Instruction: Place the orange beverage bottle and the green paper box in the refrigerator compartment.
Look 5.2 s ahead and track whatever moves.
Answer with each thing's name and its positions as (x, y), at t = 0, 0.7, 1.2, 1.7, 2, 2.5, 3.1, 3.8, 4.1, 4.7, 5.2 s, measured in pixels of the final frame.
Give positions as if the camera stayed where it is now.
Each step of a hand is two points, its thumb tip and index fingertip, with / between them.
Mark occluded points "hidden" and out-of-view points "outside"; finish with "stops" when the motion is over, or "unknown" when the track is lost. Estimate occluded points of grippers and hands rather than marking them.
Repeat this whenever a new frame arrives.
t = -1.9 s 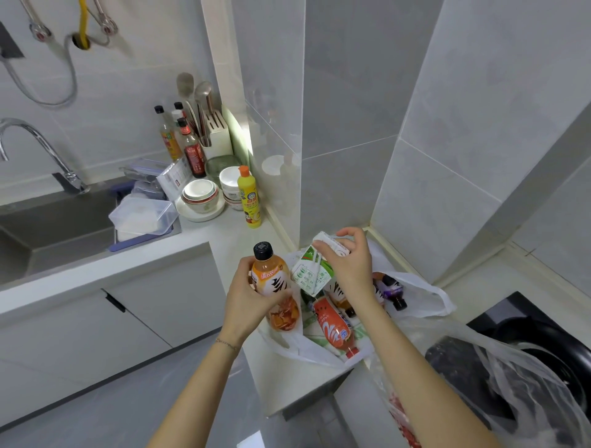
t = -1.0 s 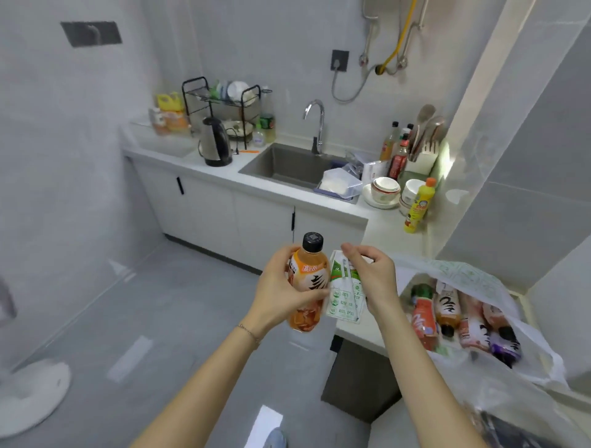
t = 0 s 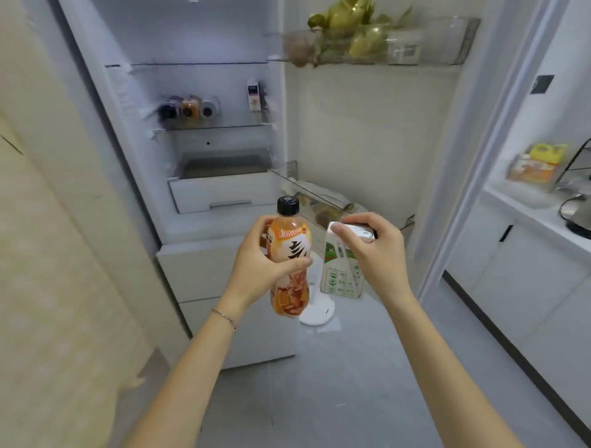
orange beverage bottle: (290, 260) (201, 184) (182, 160) (186, 153) (194, 154) (198, 161) (195, 166) (191, 162) (190, 161) (183, 154) (182, 146)
green and white drink carton: (345, 260) (236, 164) (220, 156) (211, 153) (214, 151) (214, 148) (215, 151) (214, 151) (212, 150) (213, 148) (208, 138)
left hand: (311, 261)/(288, 223) (209, 171)/(182, 143) (190, 153)/(167, 135) (191, 155)/(177, 134) (198, 157)/(187, 134) (198, 166)/(197, 146) (193, 171)/(204, 160) (205, 169)/(203, 156) (203, 166)/(198, 152) (179, 160)/(176, 148) (197, 152)/(190, 144)
right hand: (333, 225)/(340, 223) (228, 133)/(232, 136) (214, 132)/(219, 135) (208, 136)/(213, 137) (211, 134)/(215, 136) (209, 135)/(213, 134) (210, 138)/(214, 137) (211, 138)/(214, 137) (207, 137)/(211, 137) (208, 136)/(212, 135) (205, 126)/(207, 125)

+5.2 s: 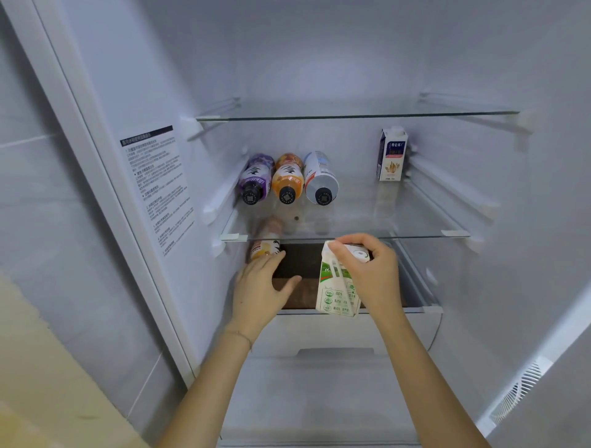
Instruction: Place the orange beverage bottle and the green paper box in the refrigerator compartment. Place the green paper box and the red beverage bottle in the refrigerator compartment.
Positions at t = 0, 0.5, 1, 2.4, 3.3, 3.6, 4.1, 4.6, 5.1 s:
orange beverage bottle: (266, 245) (271, 242) (271, 242) (271, 242) (279, 232) (269, 233) (261, 232) (257, 257) hidden
green and white drink carton: (341, 279) (356, 196) (365, 200) (365, 161) stops
left hand: (297, 275)/(284, 253) (316, 268)/(308, 243) (317, 268)/(307, 243) (336, 276)/(324, 270) (290, 254)/(287, 225) (271, 268)/(272, 253) (278, 264)/(271, 252) (335, 317)/(314, 275) unknown
right hand: (331, 244)/(337, 243) (345, 149)/(359, 148) (354, 204)/(372, 177) (365, 168)/(377, 169) (351, 168)/(373, 148) (348, 184)/(374, 150) (353, 223)/(384, 185) (374, 351)/(412, 294) unknown

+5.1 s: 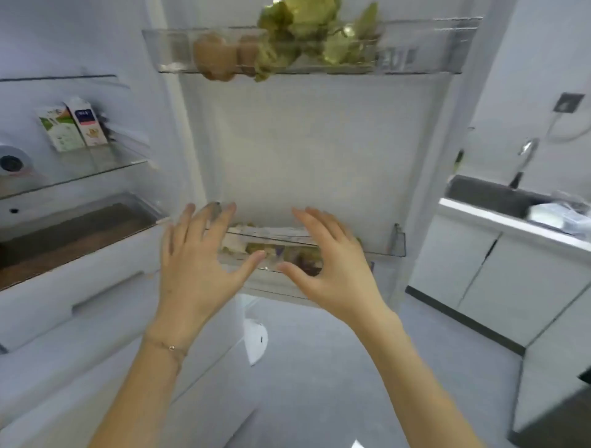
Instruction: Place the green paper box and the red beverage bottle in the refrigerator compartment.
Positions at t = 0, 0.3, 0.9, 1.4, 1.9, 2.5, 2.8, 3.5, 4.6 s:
left hand: (261, 250)/(232, 206) (507, 284)/(478, 222) outside outside outside outside outside outside outside
right hand: (279, 260)/(295, 208) (517, 285)/(560, 233) outside outside outside outside outside outside outside

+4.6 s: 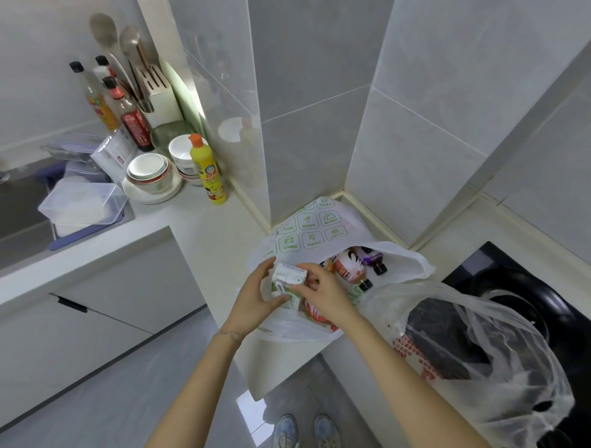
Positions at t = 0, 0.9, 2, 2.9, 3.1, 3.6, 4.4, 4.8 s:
green and white drink carton: (288, 285) (278, 279) (271, 280) (251, 298) (242, 335) outside hidden hidden
red beverage bottle: (317, 311) (315, 298) (311, 294) (310, 292) (305, 329) outside hidden hidden
left hand: (289, 295)/(277, 261) (304, 286)/(271, 261) (281, 287)/(257, 266) (253, 301)/(230, 289) (250, 347)/(214, 334) outside unknown
right hand: (292, 286)/(294, 268) (317, 318)/(329, 301) (301, 283)/(312, 276) (292, 297)/(317, 257) (285, 338)/(299, 285) outside unknown

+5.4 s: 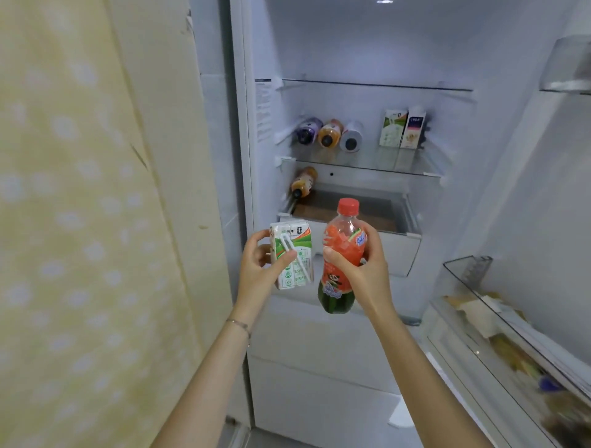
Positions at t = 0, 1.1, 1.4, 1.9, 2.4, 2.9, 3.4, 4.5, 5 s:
green and white drink carton: (293, 255) (301, 190) (299, 191) (299, 190) (300, 187) (299, 189) (303, 187) (343, 121) (359, 132)
red beverage bottle: (342, 257) (329, 179) (329, 183) (324, 188) (319, 187) (319, 183) (319, 178) stops
left hand: (293, 251)/(275, 231) (305, 195)/(296, 182) (303, 197)/(294, 184) (302, 196)/(293, 183) (302, 193)/(293, 180) (303, 197)/(293, 184) (307, 196)/(297, 182) (350, 140)/(339, 123) (367, 142)/(360, 128)
right hand: (324, 250)/(350, 222) (316, 189)/(335, 166) (316, 197)/(334, 175) (318, 198)/(334, 182) (312, 207)/(325, 185) (313, 199)/(324, 184) (325, 194)/(328, 181) (352, 122)/(367, 112) (369, 125)/(370, 122)

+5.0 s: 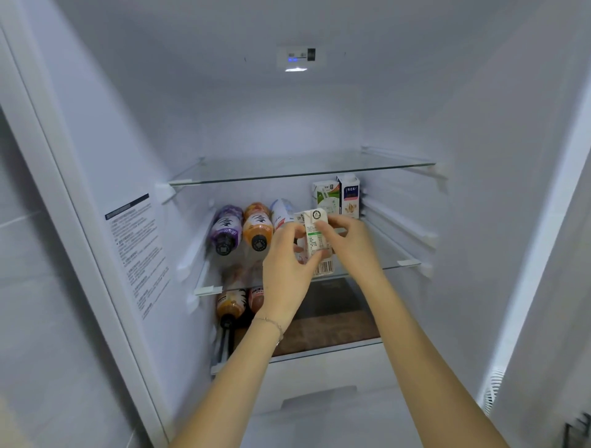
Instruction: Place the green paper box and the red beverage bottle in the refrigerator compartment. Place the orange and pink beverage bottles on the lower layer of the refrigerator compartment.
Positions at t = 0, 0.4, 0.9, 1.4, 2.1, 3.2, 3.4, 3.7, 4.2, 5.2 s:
green and white drink carton: (316, 242) (317, 239) (319, 218) (309, 210) (305, 204) (304, 201) (304, 205) (304, 205) (304, 205) hidden
left hand: (326, 246)/(309, 228) (324, 253)/(314, 229) (328, 330)/(318, 298) (317, 336)/(300, 304) (317, 319)/(297, 284) (309, 319)/(288, 283) (306, 332)/(286, 293) (338, 352)/(318, 299) outside unknown
right hand: (318, 221)/(316, 214) (317, 236)/(325, 217) (321, 215)/(324, 205) (311, 216)/(317, 218) (305, 211)/(317, 218) (302, 208)/(323, 211) (295, 229)/(319, 206) (341, 305)/(365, 253) outside unknown

